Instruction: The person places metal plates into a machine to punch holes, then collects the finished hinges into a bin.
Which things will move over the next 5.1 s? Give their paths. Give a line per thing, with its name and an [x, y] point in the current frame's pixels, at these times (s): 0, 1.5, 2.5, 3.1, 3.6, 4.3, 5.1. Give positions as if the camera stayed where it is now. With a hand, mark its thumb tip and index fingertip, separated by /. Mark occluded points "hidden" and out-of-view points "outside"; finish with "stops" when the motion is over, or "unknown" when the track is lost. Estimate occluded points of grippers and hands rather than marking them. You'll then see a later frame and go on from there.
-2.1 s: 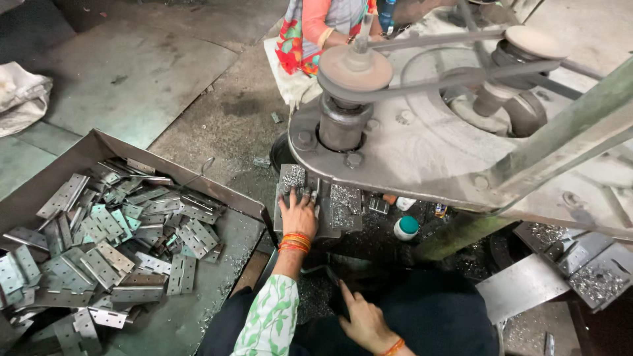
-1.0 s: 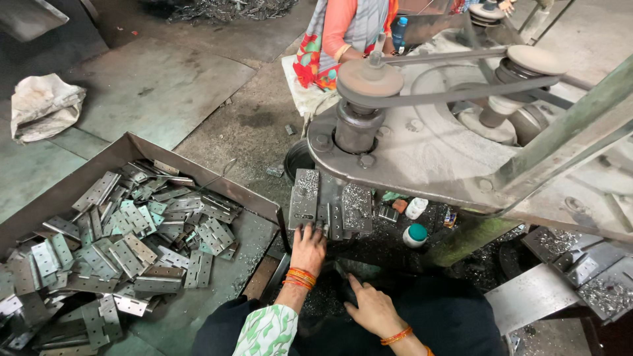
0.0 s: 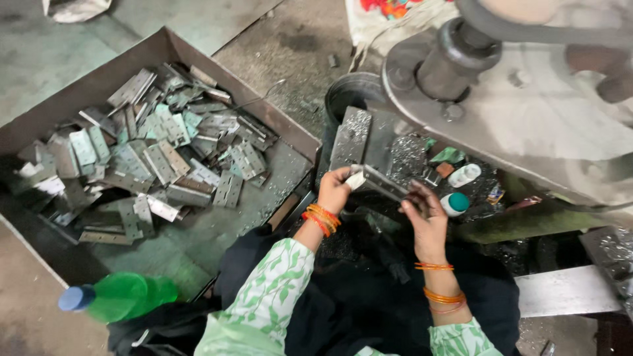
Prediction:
black-gripped lever handle: [394, 263] [378, 242] [374, 257] [370, 250] [383, 235] stops
perforated steel hinge: [383, 185] [379, 158] [381, 149] [382, 140] [394, 142] stops
left hand: [358, 182]/[364, 170] [367, 179]/[364, 166] [368, 169]/[366, 160] [368, 165]/[369, 150] [294, 150]/[282, 136] [264, 195]/[253, 178] [260, 198]/[243, 188]
right hand: [404, 204]/[413, 183] [373, 268]/[385, 234] [368, 288]/[382, 252] [367, 279]/[378, 244] [380, 258]/[387, 228] [381, 258]/[388, 231] [378, 258]/[384, 233]

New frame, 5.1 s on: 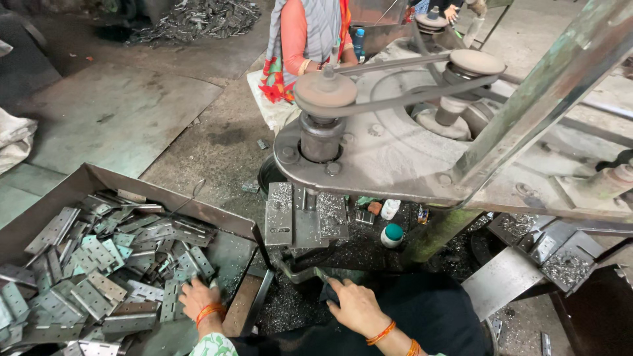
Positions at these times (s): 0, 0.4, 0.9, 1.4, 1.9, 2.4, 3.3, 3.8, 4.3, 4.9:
perforated steel hinge: hidden hidden [196, 258] [281, 247] [304, 219] [304, 216] [304, 222] [304, 216] stops
left hand: [215, 282]/[195, 278] [205, 290]/[199, 281] [199, 264]/[188, 251] [276, 241]/[268, 225] [299, 220]/[293, 207] [298, 229]/[301, 214] [306, 248]/[300, 224] [297, 248]/[297, 230] [296, 235]/[297, 221] [301, 237]/[297, 231]
right hand: [330, 305]/[330, 278] [329, 305]/[329, 277] [327, 305]/[328, 277] [330, 303]/[329, 275] [329, 298]/[329, 269] [327, 299]/[329, 272] [324, 305]/[326, 277] [323, 304]/[326, 270] [319, 304]/[324, 268] [330, 326]/[334, 285]

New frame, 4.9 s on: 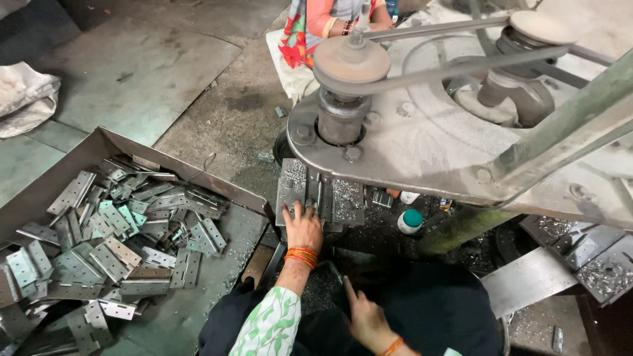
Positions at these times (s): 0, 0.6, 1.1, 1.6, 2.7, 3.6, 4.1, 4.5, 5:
black-gripped lever handle: [339, 282] [339, 276] [341, 281] [340, 287] [338, 270] [344, 278] [344, 276] [343, 286] [339, 266]
right hand: [342, 315]/[348, 273] [342, 305]/[348, 266] [342, 312]/[348, 270] [342, 317]/[347, 277] [339, 298]/[347, 262] [349, 310]/[355, 270] [349, 311]/[353, 268] [348, 321]/[353, 277] [341, 301]/[348, 261]

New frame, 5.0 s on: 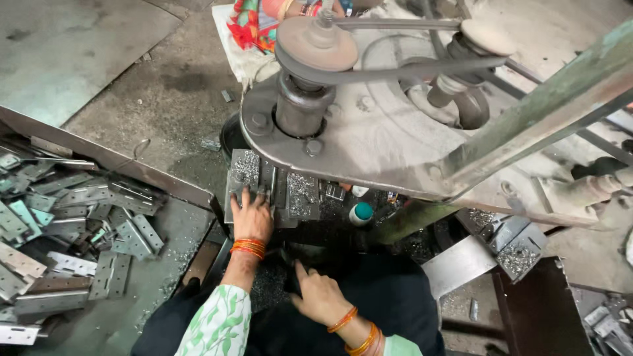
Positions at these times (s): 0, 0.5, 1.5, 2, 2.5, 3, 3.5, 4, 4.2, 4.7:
black-gripped lever handle: [292, 269] [292, 281] [281, 287] [279, 281] [280, 278] [290, 296] [299, 304] stops
perforated steel hinge: [274, 186] [272, 195] [271, 186] [271, 182] [273, 185] [275, 190] [277, 197] [276, 213] [276, 214] [274, 228]
left hand: [268, 213]/[265, 205] [265, 219]/[263, 208] [266, 209]/[264, 199] [265, 198]/[264, 192] [272, 208]/[266, 200] [276, 206]/[270, 195] [271, 234]/[271, 220] [273, 247]/[267, 225] [268, 240]/[268, 226] [266, 241]/[266, 230]
right hand: [293, 305]/[301, 263] [289, 309]/[298, 269] [287, 316]/[294, 274] [291, 307]/[296, 268] [290, 307]/[294, 268] [299, 333]/[300, 285] [300, 285]/[318, 248] [304, 288]/[329, 259] [301, 292]/[313, 260] [308, 284]/[308, 257]

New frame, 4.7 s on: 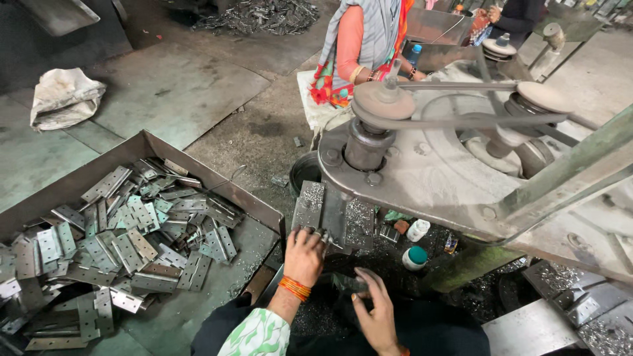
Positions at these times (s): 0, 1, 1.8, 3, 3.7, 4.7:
black-gripped lever handle: [351, 287] [351, 287] [327, 270] [322, 276] [313, 290] [316, 278]
perforated steel hinge: [329, 240] [343, 241] [329, 216] [328, 204] [328, 198] [329, 194]
left hand: [321, 251]/[322, 242] [310, 235]/[312, 216] [323, 232]/[323, 221] [323, 221]/[322, 212] [322, 215]/[322, 211] [326, 222]/[322, 211]
right hand: [356, 296]/[358, 270] [357, 259]/[357, 243] [335, 306]/[346, 273] [337, 309]/[344, 277] [330, 324]/[337, 287] [336, 306]/[344, 276]

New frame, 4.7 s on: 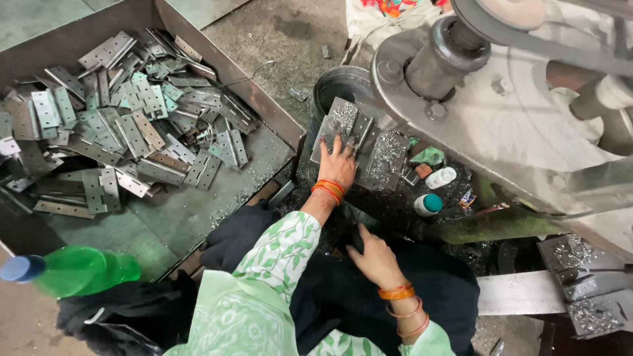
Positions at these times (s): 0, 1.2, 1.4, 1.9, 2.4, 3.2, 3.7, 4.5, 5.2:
perforated steel hinge: hidden hidden hidden [222, 142] [227, 127] [357, 159] [358, 151] [361, 132] [363, 128]
left hand: [353, 165]/[350, 152] [345, 147]/[347, 124] [298, 122]/[291, 106] [233, 145]/[230, 141] [239, 136]/[229, 123] [348, 172]/[348, 153] [350, 169]/[348, 164] [352, 167]/[350, 161] [356, 163]/[352, 158]
right hand: [349, 251]/[361, 224] [348, 258]/[358, 224] [355, 237]/[364, 212] [352, 239]/[359, 217] [349, 237]/[355, 217] [351, 239]/[359, 219] [348, 246]/[362, 219] [341, 256]/[355, 228] [339, 255]/[355, 225]

